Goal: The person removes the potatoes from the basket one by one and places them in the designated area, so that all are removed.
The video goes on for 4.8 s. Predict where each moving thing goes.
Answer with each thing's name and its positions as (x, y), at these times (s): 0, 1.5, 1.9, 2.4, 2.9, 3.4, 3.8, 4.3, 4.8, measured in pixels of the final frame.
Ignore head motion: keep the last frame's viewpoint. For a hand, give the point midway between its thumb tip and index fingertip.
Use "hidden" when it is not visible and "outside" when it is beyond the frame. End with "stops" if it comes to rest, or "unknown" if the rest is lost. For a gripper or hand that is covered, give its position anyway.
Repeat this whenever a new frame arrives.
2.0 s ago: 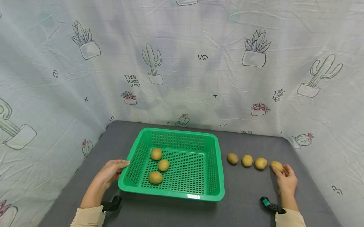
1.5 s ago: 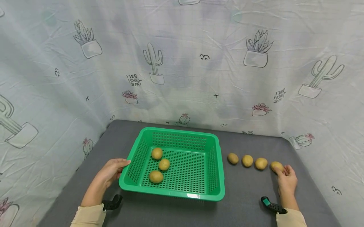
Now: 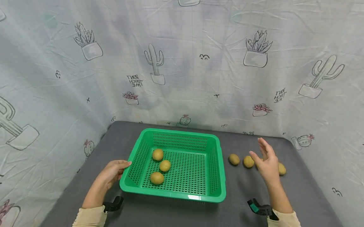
right hand: (255, 146) (209, 135) (196, 133) (182, 130) (175, 135) (166, 145) (164, 153) (162, 161) (161, 164)

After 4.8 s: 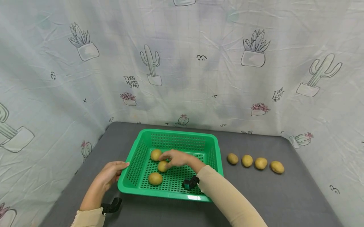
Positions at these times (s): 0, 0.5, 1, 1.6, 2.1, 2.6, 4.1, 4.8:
yellow potato: (163, 166) (163, 165) (163, 167) (164, 168) (164, 168) (163, 163) (169, 144) (172, 140)
right hand: (158, 165) (158, 165) (158, 167) (159, 170) (160, 169) (159, 164) (163, 145) (168, 139)

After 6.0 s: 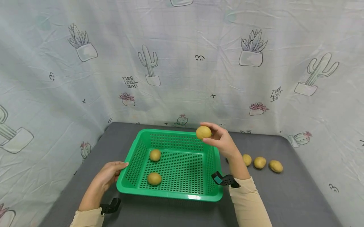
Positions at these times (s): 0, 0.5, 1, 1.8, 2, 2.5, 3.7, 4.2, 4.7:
yellow potato: (204, 133) (222, 140) (234, 146) (236, 164) (235, 167) (232, 173) (233, 175) (234, 173) (236, 173)
right hand: (200, 133) (219, 139) (233, 146) (235, 164) (234, 167) (230, 172) (230, 174) (232, 173) (234, 172)

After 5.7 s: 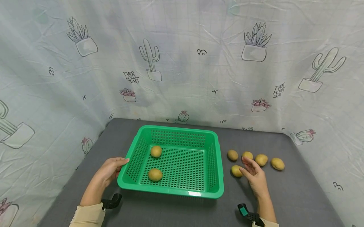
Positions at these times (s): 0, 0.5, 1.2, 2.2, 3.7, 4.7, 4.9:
right hand: (242, 164) (238, 161) (226, 164) (192, 137) (152, 141) (154, 151) (153, 152)

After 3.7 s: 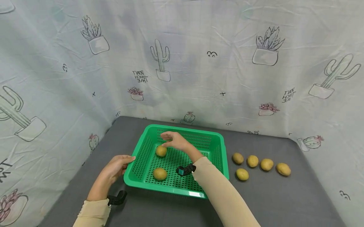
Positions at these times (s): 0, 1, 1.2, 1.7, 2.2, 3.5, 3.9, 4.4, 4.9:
yellow potato: (162, 151) (162, 151) (162, 151) (162, 151) (163, 149) (164, 132) (169, 132) (190, 134) (213, 138)
right hand: (159, 141) (159, 151) (159, 151) (158, 152) (159, 150) (160, 132) (165, 133) (187, 134) (211, 139)

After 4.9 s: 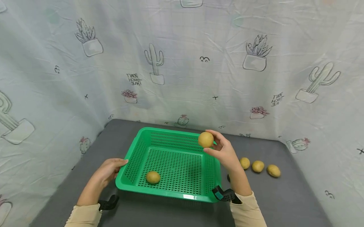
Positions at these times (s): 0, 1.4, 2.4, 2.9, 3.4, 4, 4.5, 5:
yellow potato: (206, 140) (245, 160) (251, 174) (249, 176) stops
right hand: (203, 140) (243, 161) (252, 175) (249, 177) (249, 177) (251, 176) (254, 175) (254, 168)

